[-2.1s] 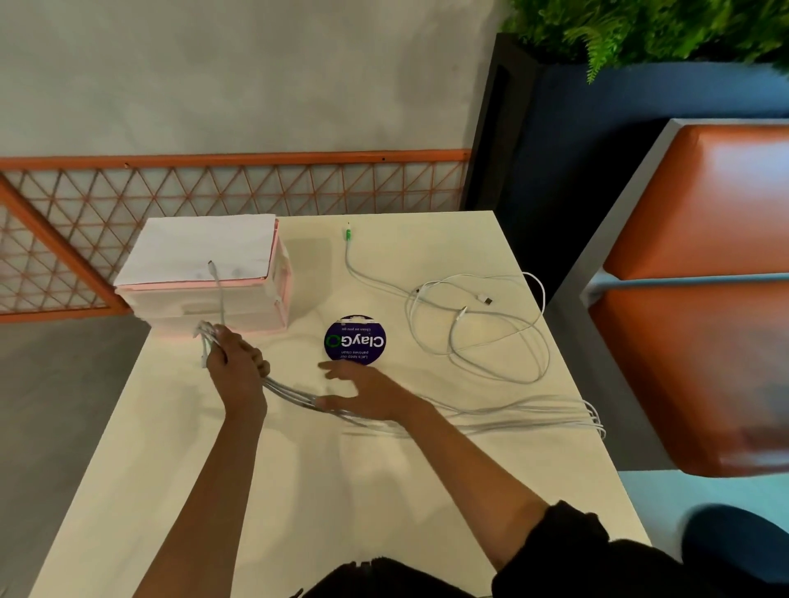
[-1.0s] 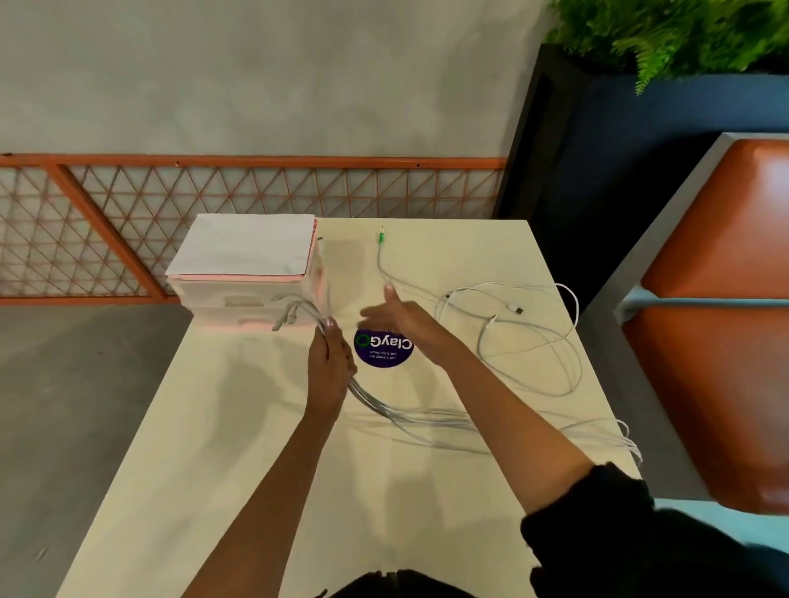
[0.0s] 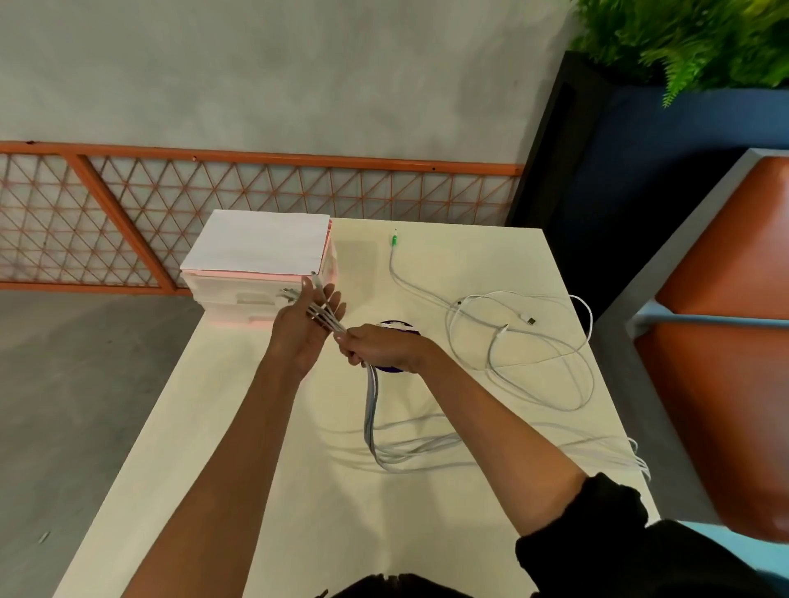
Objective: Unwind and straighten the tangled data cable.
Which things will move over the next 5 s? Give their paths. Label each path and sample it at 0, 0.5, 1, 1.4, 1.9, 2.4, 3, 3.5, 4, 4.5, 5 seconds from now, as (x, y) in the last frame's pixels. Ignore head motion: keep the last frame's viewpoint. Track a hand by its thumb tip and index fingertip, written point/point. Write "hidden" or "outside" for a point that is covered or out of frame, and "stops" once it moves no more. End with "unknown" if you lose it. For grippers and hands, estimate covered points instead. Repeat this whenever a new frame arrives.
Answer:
bundle of grey-white cables: (388, 451) (365, 450) (364, 450) (378, 442) (378, 426) (377, 421) (383, 420) (384, 416) (384, 428) (379, 444) (378, 426)
thin white data cable: (579, 345) (579, 345) (579, 345) (579, 345) (574, 340) (547, 330) (546, 350) (534, 347) (435, 369) (400, 396) (401, 375)
left hand: (304, 277)/(329, 287) (321, 276)/(336, 297) (335, 281)/(345, 305) (332, 282)/(328, 304) (328, 278)/(325, 300) (328, 276)/(327, 294) (331, 277)/(329, 298) (329, 277)/(330, 297) (329, 271)/(343, 276) (322, 274)/(352, 286) (238, 256)/(255, 285)
right hand: (334, 334)/(349, 355) (339, 260)/(329, 250) (324, 273)/(319, 265) (435, 336)/(427, 335) (454, 303)/(458, 300) (406, 332)/(389, 325) (479, 304)/(472, 278) (457, 275)/(451, 275) (366, 255)/(366, 252) (336, 278)/(337, 274) (371, 370)/(384, 389)

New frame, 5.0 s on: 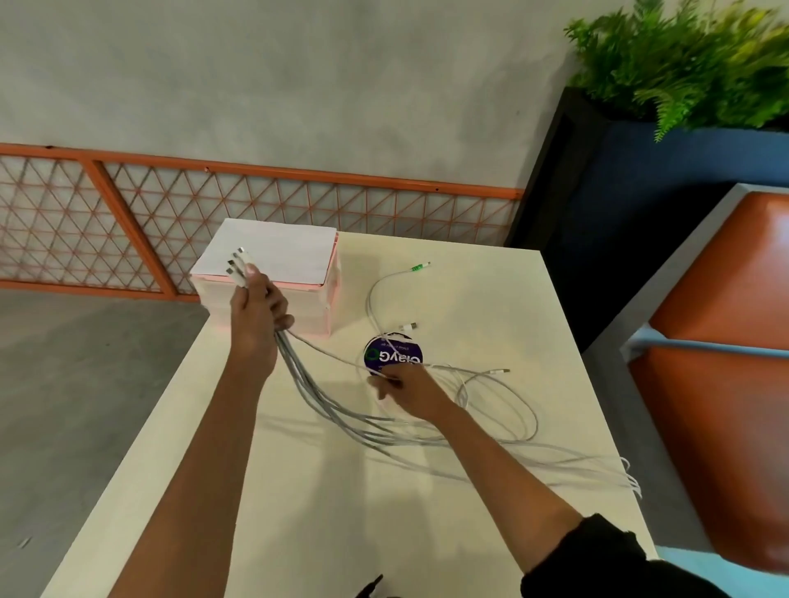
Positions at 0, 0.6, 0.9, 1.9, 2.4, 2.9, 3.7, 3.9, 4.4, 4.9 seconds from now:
bundle of grey-white cables: (376, 433) (374, 450) (374, 447) (374, 414) (377, 426) (382, 431) (382, 444) stops
thin white data cable: (401, 382) (482, 274) (451, 283) (435, 390) (458, 397) (461, 257) (427, 387) (445, 378) (455, 348) (467, 352)
left hand: (251, 262)/(265, 290) (240, 291)/(251, 321) (242, 290)/(251, 319) (199, 265)/(224, 289) (217, 276)/(239, 301) (236, 273)/(250, 299) (257, 281)/(269, 305) (254, 279)/(267, 304) (258, 280)/(268, 305) (265, 273)/(276, 298)
right hand: (370, 379)/(382, 399) (502, 246)/(503, 261) (457, 281)/(447, 274) (377, 416)/(402, 447) (449, 402)/(462, 397) (487, 269)/(473, 250) (429, 394)/(441, 364) (468, 341)/(471, 329) (452, 322)/(464, 300) (471, 313)/(477, 302)

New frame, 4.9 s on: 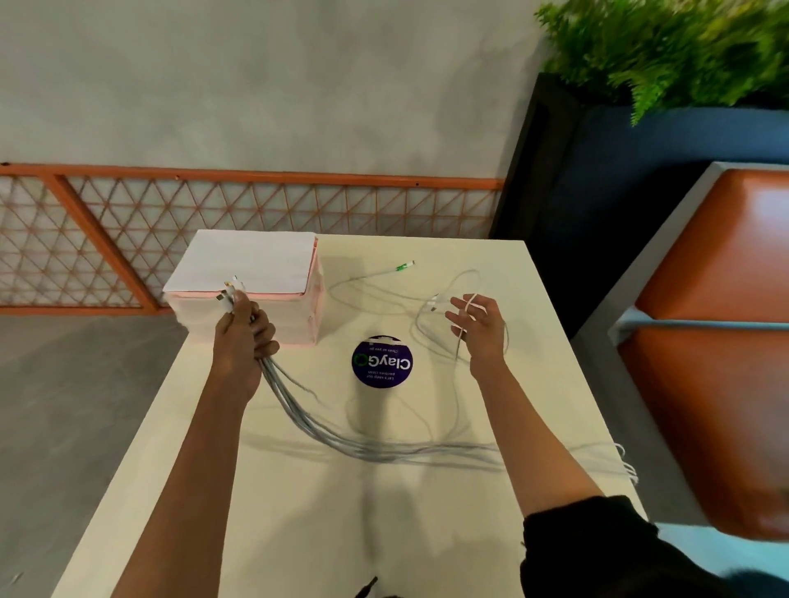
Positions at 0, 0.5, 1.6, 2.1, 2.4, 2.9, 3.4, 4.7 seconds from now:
bundle of grey-white cables: (376, 453) (380, 461) (380, 461) (360, 433) (358, 407) (368, 415) (389, 480) (386, 453)
thin white data cable: (457, 358) (482, 384) (483, 401) (477, 407) (491, 399) (556, 432) hidden hidden
left hand: (242, 289)/(255, 314) (258, 291)/(269, 317) (253, 287)/(270, 314) (222, 274)/(243, 300) (177, 281)/(199, 304) (173, 308)/(197, 330) (363, 335)/(365, 363) (433, 434)/(435, 377)
right hand: (460, 314)/(466, 301) (482, 364)/(476, 342) (506, 367)/(519, 369) (341, 439)/(352, 453) (389, 427)/(412, 449) (479, 446)/(501, 459) (473, 432)/(477, 429) (439, 445)/(445, 431)

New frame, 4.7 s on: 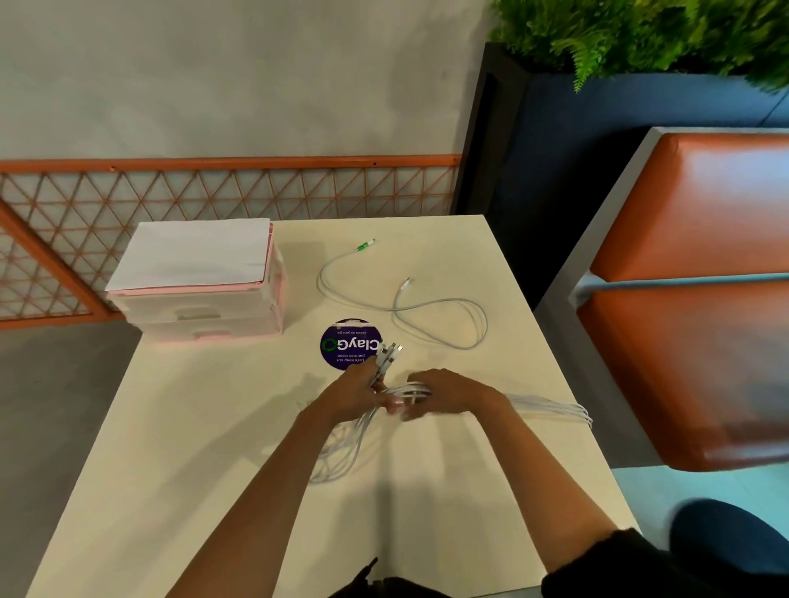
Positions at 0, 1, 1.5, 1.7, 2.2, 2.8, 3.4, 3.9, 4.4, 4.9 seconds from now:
bundle of grey-white cables: (357, 432) (333, 421) (308, 395) (307, 392) (317, 398) (354, 428) (353, 444) (359, 440) (349, 436) (332, 423)
grey cable with green tag: (434, 301) (434, 301) (434, 301) (404, 316) (419, 308) (410, 309) (408, 325) (405, 333) (394, 341) (394, 378)
left hand: (401, 407)/(399, 352) (139, 318)/(163, 348) (168, 302)/(182, 331) (174, 300)/(179, 330) (185, 296)/(196, 318) (220, 284)/(241, 298) (224, 294)/(255, 305) (223, 279)/(245, 299) (229, 269)/(251, 292) (161, 281)/(194, 304)
right hand: (409, 417)/(414, 403) (394, 356)/(410, 351) (326, 284)/(328, 276) (314, 280)/(313, 278) (315, 263)/(314, 265) (308, 298)/(295, 290) (301, 380)/(286, 384) (298, 384)/(321, 389) (254, 374)/(273, 370) (289, 396)/(321, 427)

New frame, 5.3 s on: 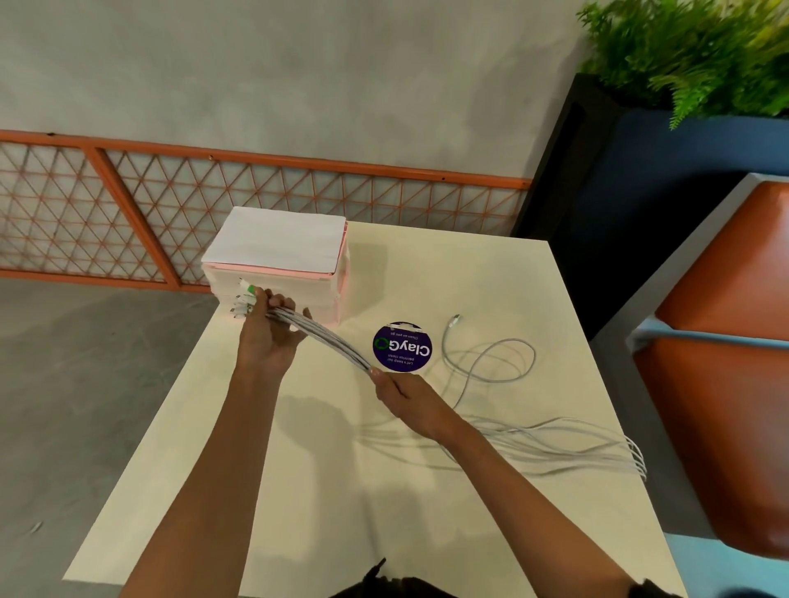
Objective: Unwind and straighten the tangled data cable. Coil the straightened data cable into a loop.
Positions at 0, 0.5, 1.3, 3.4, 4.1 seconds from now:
bundle of grey-white cables: (401, 401) (400, 402) (398, 402) (384, 420) (378, 393)
grey cable with green tag: (465, 387) (454, 388) (524, 394) (428, 389) (402, 400)
left hand: (258, 284)/(270, 295) (276, 304)/(294, 318) (241, 301)/(264, 314) (236, 278)/(250, 306) (208, 286)/(231, 308)
right hand: (372, 369)/(394, 401) (352, 374)/(371, 398) (418, 429)/(448, 444) (470, 366)/(488, 363) (408, 410)/(423, 419)

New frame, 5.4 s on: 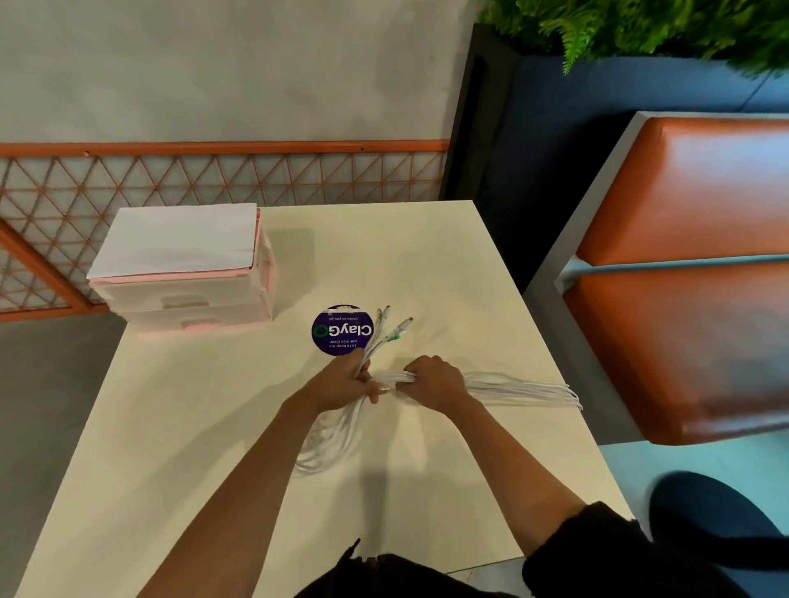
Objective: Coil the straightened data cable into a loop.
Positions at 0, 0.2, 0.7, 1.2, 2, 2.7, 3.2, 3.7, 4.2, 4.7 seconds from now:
bundle of grey-white cables: (345, 432) (339, 411) (336, 380) (355, 386) (333, 415) (352, 396) (323, 395) (349, 390) (370, 368) (374, 357)
left hand: (380, 393)/(362, 375) (377, 380)/(354, 369) (350, 379)/(337, 371) (374, 392)/(370, 372) (260, 247)/(265, 282) (135, 266)/(171, 295) (154, 238)/(191, 264) (192, 250)/(217, 272) (253, 257)/(295, 316) (290, 269)/(285, 299)
right hand: (397, 382)/(409, 381) (443, 374)/(450, 386) (526, 374)/(535, 401) (549, 386)/(548, 395) (265, 378)/(277, 353) (291, 300)/(295, 316) (262, 289)/(270, 310) (268, 267)/(287, 309) (263, 282)/(310, 294) (294, 239)/(323, 266)

